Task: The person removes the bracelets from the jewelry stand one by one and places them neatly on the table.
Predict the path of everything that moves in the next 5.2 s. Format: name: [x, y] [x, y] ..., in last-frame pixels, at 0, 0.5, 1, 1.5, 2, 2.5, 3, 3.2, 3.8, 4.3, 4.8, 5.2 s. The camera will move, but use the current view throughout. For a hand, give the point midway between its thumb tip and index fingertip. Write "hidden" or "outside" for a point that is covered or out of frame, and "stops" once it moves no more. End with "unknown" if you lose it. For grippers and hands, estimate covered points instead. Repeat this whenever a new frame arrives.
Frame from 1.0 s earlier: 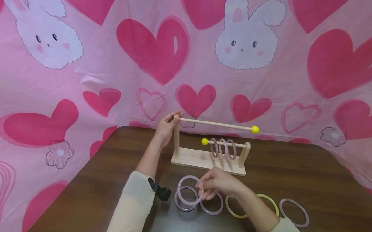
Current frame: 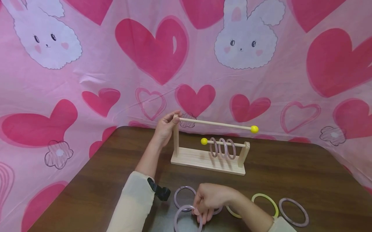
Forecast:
light purple bracelet: [188, 221] [187, 225] [186, 227] [182, 227] stops
right hand: [196, 219] [195, 225] [195, 228] [192, 228] [191, 227] [191, 218] [194, 203] [195, 193] [202, 165] [214, 152] stops

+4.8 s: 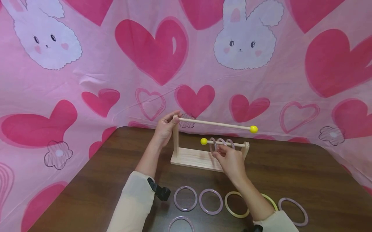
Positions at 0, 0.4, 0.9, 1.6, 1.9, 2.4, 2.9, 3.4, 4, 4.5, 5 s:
dusky mauve bracelet: [213, 147] [213, 147] [213, 147] [212, 147] [212, 147] [212, 146] [212, 145] [210, 144] [205, 145] [204, 148] [203, 149]

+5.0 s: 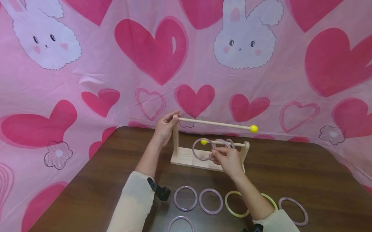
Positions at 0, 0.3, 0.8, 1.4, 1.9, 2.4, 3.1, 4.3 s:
dusky mauve bracelet: [203, 149] [204, 150] [205, 153] [204, 165] [204, 174] [206, 186] [210, 203] [217, 228]
right hand: [212, 152] [213, 154] [214, 157] [213, 167] [213, 175] [213, 184] [216, 199] [223, 221]

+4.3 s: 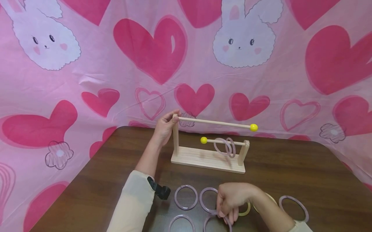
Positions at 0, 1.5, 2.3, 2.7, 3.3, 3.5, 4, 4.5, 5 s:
right hand: [223, 220] [218, 211] [220, 170] [227, 158] [232, 150] [232, 149] [230, 148] [228, 150] [227, 150]

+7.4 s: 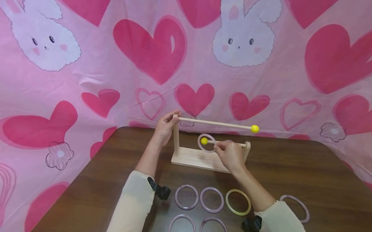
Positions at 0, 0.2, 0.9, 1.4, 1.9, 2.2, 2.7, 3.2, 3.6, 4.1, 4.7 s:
pale lilac bracelet: [207, 143] [206, 144] [205, 149] [207, 152] [210, 157] [213, 159] [217, 166] [220, 173] [223, 180] [229, 195] [242, 216]
right hand: [215, 147] [215, 148] [215, 153] [216, 157] [218, 159] [221, 161] [227, 168] [230, 175] [233, 181] [239, 192] [250, 209]

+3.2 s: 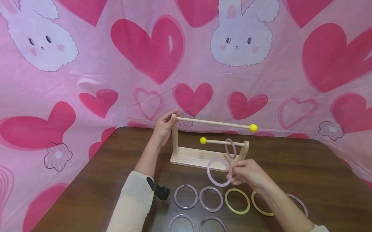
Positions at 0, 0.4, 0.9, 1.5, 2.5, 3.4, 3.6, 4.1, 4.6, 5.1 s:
pale lilac bracelet: [219, 173] [222, 180] [229, 194] [241, 215] [248, 226] [246, 229] stops
right hand: [229, 174] [232, 181] [238, 191] [249, 208] [253, 220] [255, 225] [255, 225] [254, 224] [251, 216] [244, 203]

